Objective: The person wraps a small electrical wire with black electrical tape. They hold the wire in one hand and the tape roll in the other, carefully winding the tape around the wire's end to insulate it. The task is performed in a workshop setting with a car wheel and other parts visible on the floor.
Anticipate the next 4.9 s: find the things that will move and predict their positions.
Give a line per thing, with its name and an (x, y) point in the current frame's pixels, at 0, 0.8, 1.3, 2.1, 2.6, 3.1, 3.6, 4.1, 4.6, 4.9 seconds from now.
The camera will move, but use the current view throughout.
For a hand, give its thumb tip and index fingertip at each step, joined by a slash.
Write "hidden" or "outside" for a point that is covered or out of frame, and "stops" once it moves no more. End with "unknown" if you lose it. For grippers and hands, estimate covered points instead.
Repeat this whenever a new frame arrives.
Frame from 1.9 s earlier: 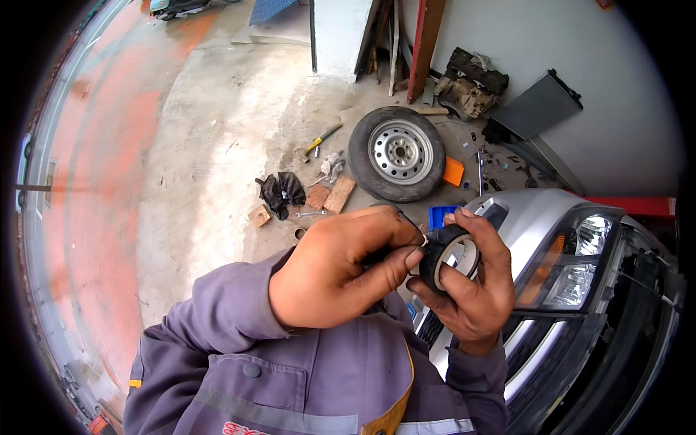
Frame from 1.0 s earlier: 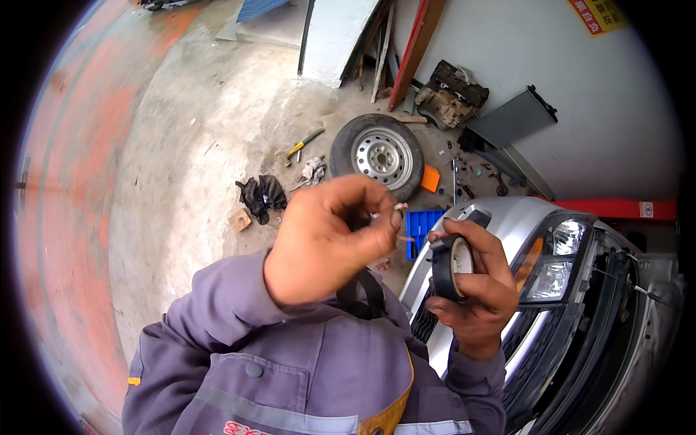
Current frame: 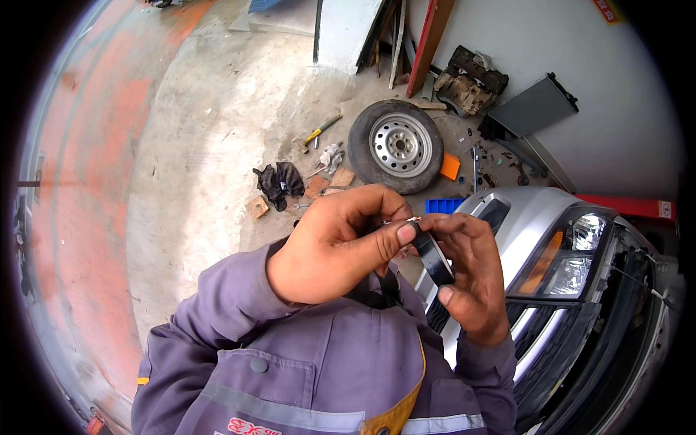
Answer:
black electrical tape roll: (433, 258) (392, 246) (379, 236) (421, 251) (404, 214) (387, 216) (407, 221) (428, 236) (381, 202) (369, 203)
black cable with exposed copper wires: (413, 221) (388, 230) (375, 223) (402, 232) (398, 241) (393, 223) (406, 213) (407, 207) (388, 229) (373, 229)
left hand: (411, 232)/(405, 230) (381, 238)/(375, 246) (376, 228)/(366, 215) (383, 255)/(399, 235) (395, 239)/(394, 239) (387, 237)/(376, 230) (391, 225)/(400, 210) (393, 224)/(400, 208) (377, 239)/(376, 230) (366, 237)/(364, 231)
right hand: (452, 287)/(437, 247) (394, 224)/(376, 215) (385, 235)/(371, 194) (439, 220)/(388, 216) (398, 210)/(385, 213) (411, 206)/(396, 203) (410, 225)/(398, 203) (430, 209)/(407, 213) (400, 206)/(384, 194) (372, 209)/(360, 208)

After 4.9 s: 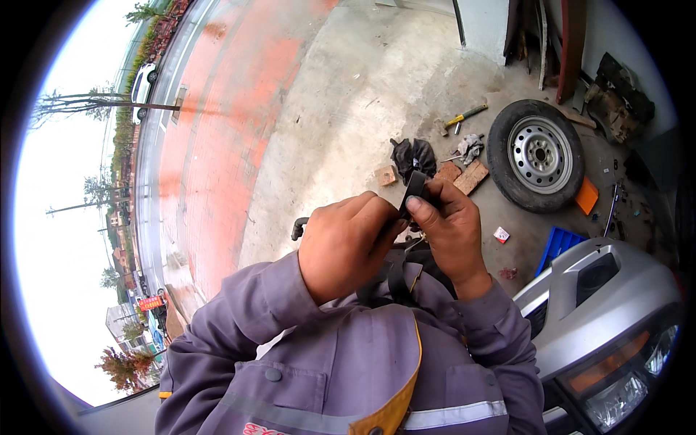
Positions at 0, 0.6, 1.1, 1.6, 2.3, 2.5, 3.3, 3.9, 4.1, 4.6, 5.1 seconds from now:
black electrical tape roll: (414, 192) (421, 267) (477, 221) (466, 205) (445, 287) (460, 279) (400, 196) (379, 211) (414, 210) (569, 126) (600, 48)
black cable with exposed copper wires: (407, 221) (427, 229) (454, 255) (454, 234) (458, 254) (473, 244) (410, 229) (397, 185) (439, 183) (575, 113) (605, 52)
left hand: (395, 226)/(390, 218) (421, 230)/(415, 237) (445, 253)/(449, 240) (438, 235)/(441, 220) (436, 265)/(447, 246) (438, 274)/(460, 243) (391, 229)/(383, 236) (371, 195)/(381, 175) (419, 183)/(425, 169) (558, 116)/(569, 102) (595, 46)/(601, 34)
right hand: (411, 199)/(406, 195) (446, 242)/(436, 214) (460, 216)/(463, 210) (466, 231)/(478, 227) (465, 261)/(476, 245) (472, 252)/(483, 243) (401, 240)/(420, 228) (395, 202)/(408, 186) (441, 193)/(451, 169) (579, 124)/(577, 123) (607, 58)/(605, 61)

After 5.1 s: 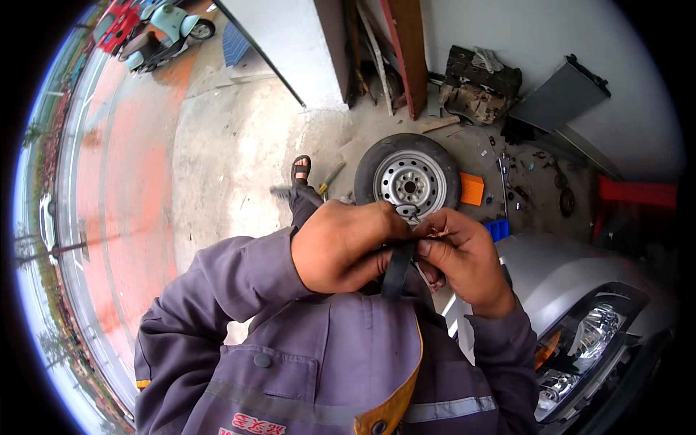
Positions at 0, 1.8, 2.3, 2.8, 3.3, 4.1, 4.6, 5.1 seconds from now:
black electrical tape roll: (398, 270) (386, 22) (368, 14) outside outside outside outside (360, 3)
black cable with exposed copper wires: (414, 240) (371, 34) (393, 19) (373, 15) (392, 6) (386, 25) (386, 10) (392, 6)
left hand: (395, 257)/(407, 231) (392, 14)/(395, 26) (360, 13)/(396, 4) outside outside outside/(397, 1) outside (358, 3)/outside
right hand: (420, 238)/(420, 235) (373, 52)/(381, 35) (393, 26)/(401, 28) (369, 18)/(383, 11) (400, 20)/(401, 25) (383, 28)/(393, 23) (388, 14)/(397, 15) (396, 13)/(395, 20)

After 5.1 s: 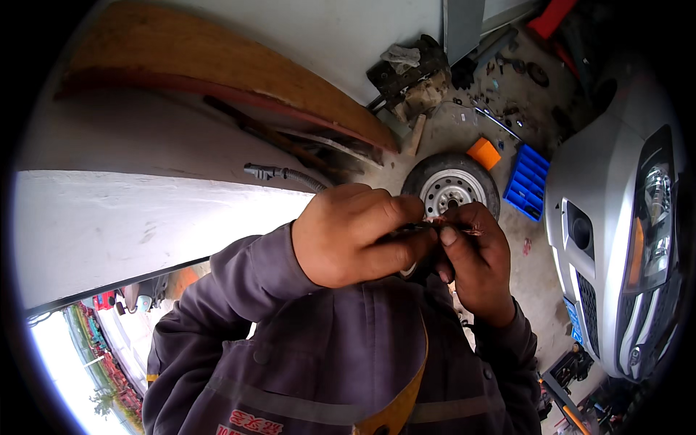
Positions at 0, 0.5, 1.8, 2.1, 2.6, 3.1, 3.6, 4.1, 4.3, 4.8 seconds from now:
black electrical tape roll: (416, 259) (419, 224) (420, 264) (414, 272) (432, 207) (426, 221) (413, 261) (401, 246) (409, 241) (436, 207)
black cable with exposed copper wires: (433, 224) (442, 233) (436, 234) (441, 234) (423, 243) (427, 228) (424, 246) (403, 213) (405, 215) (404, 223)
left hand: (399, 245)/(424, 237) (420, 208)/(418, 187) (413, 278)/(457, 198) (415, 256)/(431, 241) (415, 212)/(411, 182) (406, 236)/(427, 195) (395, 250)/(423, 221) (390, 222)/(391, 207) (390, 226)/(389, 212) (392, 237)/(398, 222)
right hand: (446, 232)/(440, 228) (438, 233)/(437, 217) (447, 243)/(449, 238) (442, 250)/(447, 245) (420, 256)/(434, 241) (430, 248)/(435, 235) (422, 265)/(434, 244) (409, 269)/(433, 236) (396, 259)/(412, 240) (468, 215)/(431, 196)

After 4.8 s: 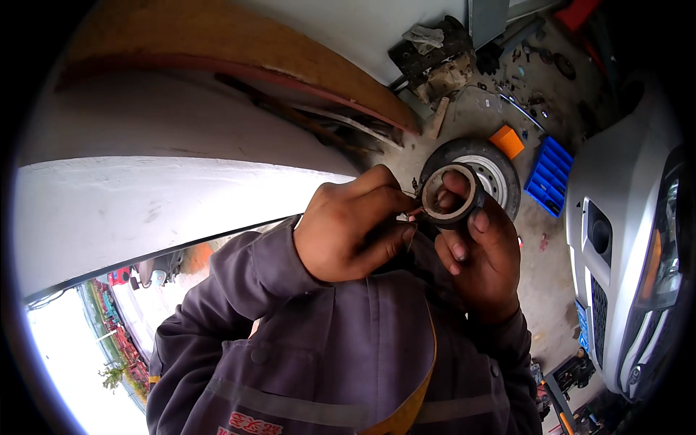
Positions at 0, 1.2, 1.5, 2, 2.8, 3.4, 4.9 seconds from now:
black electrical tape roll: (451, 196) (453, 235) (429, 199) (407, 237) (420, 222) (387, 158) (389, 139)
black cable with exposed copper wires: (415, 211) (417, 219) (408, 225) (402, 212) (394, 201) (376, 190) (379, 159)
left hand: (401, 225)/(408, 209) (410, 229)/(411, 215) (389, 237)/(413, 219) (389, 215)/(393, 204) (383, 217)/(388, 204) (363, 183)/(361, 191) (356, 159)/(371, 144)
right hand: (486, 209)/(447, 183) (441, 217)/(445, 198) (425, 200)/(416, 189) (431, 249)/(438, 229) (439, 221)/(423, 228) (385, 196)/(374, 187) (392, 248)/(396, 216)

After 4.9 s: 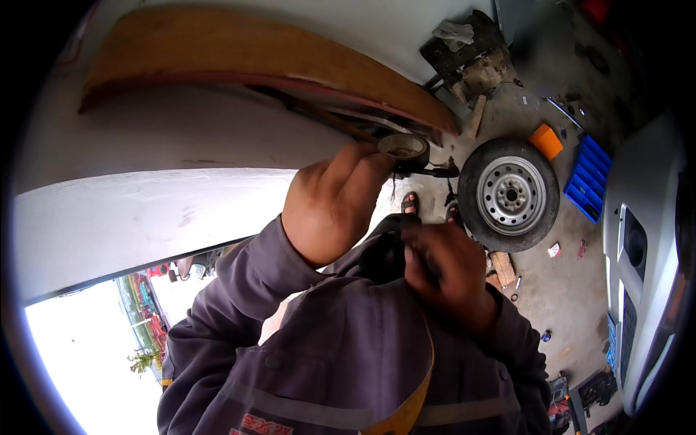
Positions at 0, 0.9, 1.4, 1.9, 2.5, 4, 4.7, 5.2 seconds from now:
black electrical tape roll: (403, 152) (432, 215) (445, 230) (428, 257) (487, 266) (501, 245) stops
black cable with exposed copper wires: (394, 174) (421, 197) (438, 217) (427, 248) (450, 241) (469, 265) (472, 271) (475, 267)
left hand: (371, 174)/(384, 159) (410, 203)/(411, 198) (435, 214)/(432, 218) (429, 242)/(422, 245) (449, 242)/(450, 245) (466, 266)/(464, 263) (465, 267)/(472, 267) (478, 261)/(480, 261)
right hand: (411, 262)/(414, 231) (418, 223)/(428, 191) (432, 234)/(445, 218) (417, 261)/(416, 258) (485, 263)/(482, 263) (468, 267)/(473, 264) (470, 275)/(475, 272) (471, 271)/(478, 269)

